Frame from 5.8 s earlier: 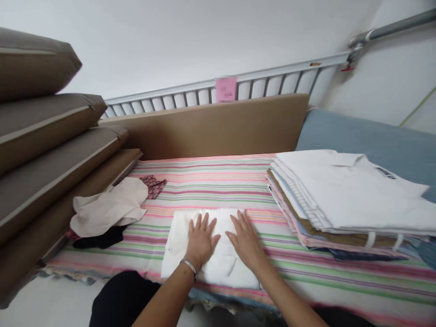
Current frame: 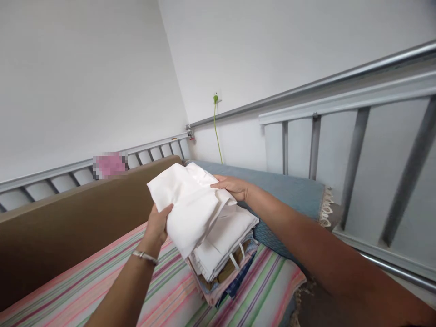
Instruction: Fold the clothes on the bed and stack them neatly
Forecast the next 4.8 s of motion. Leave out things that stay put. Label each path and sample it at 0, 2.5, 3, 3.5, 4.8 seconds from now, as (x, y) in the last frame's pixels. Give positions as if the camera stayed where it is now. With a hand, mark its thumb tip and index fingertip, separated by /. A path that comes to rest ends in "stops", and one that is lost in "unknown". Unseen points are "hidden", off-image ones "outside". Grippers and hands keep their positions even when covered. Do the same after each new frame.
folded white garment: (190, 203) (209, 221) stops
left hand: (175, 206)/(168, 198) outside unknown

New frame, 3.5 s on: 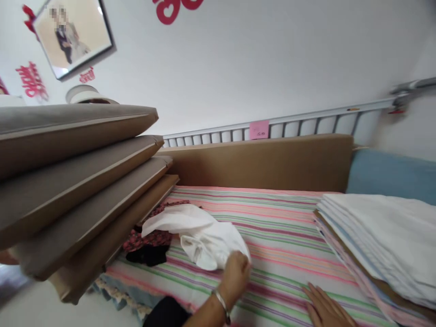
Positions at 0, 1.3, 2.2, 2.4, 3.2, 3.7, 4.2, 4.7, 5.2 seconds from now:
white short-sleeved collared blouse: (201, 236) (234, 278) (240, 296) (249, 291) (244, 283) (244, 279) (237, 240) (217, 260) (230, 283)
left hand: (245, 263)/(243, 268) (222, 303)/(216, 301) outside outside outside (209, 290)/(214, 286) (198, 188)/(193, 191) (219, 186)/(210, 189) (208, 202)/(199, 201)
right hand: (308, 307)/(301, 288) (297, 316)/(288, 297) (249, 249)/(247, 251) (299, 249)/(294, 242) outside outside/(285, 324) (289, 233)/(287, 235) (272, 270)/(264, 256) (246, 285)/(240, 273)

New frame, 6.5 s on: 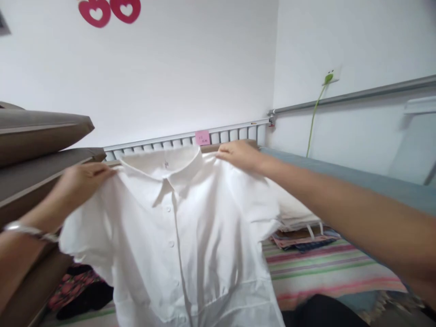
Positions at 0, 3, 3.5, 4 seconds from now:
white short-sleeved collared blouse: (183, 241) (169, 278) (189, 256) (180, 208)
right hand: (216, 151)/(224, 157) (232, 225)/(239, 229) (249, 190)/(253, 191) (264, 185)/(267, 185)

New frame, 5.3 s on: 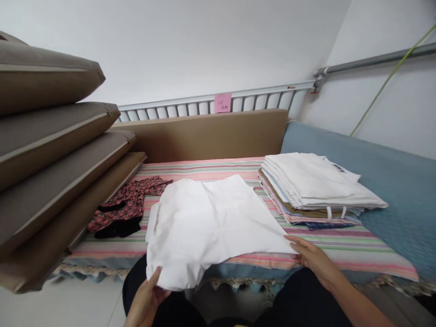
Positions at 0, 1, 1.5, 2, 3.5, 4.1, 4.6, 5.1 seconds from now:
white short-sleeved collared blouse: (208, 225) (204, 206) (204, 206) (203, 211) (206, 213) (212, 221) (209, 211) (212, 220)
left hand: (165, 266)/(165, 265) (152, 221)/(154, 219) (156, 247)/(150, 240) (154, 245)/(151, 246) (178, 201)/(177, 198) (177, 188)/(177, 185) (174, 185)/(174, 186) (168, 218)/(174, 217)
right hand: (287, 243)/(284, 236) (259, 204)/(260, 198) (264, 230)/(259, 221) (283, 231)/(270, 226) (251, 202)/(247, 198) (235, 180)/(229, 179) (242, 178)/(241, 181) (257, 197)/(251, 198)

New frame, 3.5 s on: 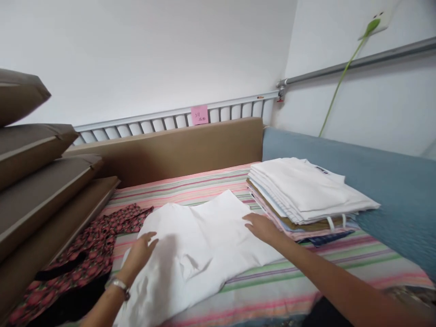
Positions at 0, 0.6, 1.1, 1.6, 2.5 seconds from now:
white short-sleeved collared blouse: (196, 250) (206, 253) (199, 246) (205, 257) (202, 254)
left hand: (159, 240)/(157, 235) (159, 216)/(159, 212) (153, 218)/(152, 218) (145, 270)/(155, 265) (203, 244)/(194, 231)
right hand: (247, 224)/(242, 218) (225, 196)/(218, 196) (232, 196)/(231, 199) (252, 216)/(245, 217) (255, 214)/(259, 219)

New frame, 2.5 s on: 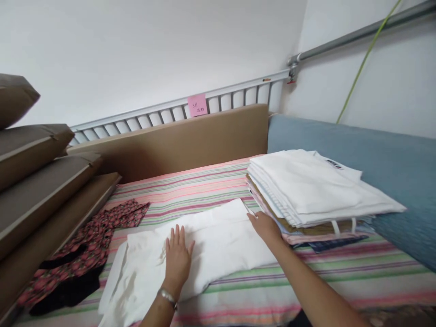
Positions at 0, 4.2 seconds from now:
white short-sleeved collared blouse: (192, 253) (193, 267)
left hand: (191, 243)/(183, 230) (153, 253)/(157, 265)
right hand: (249, 213)/(254, 217) (221, 231)/(219, 232)

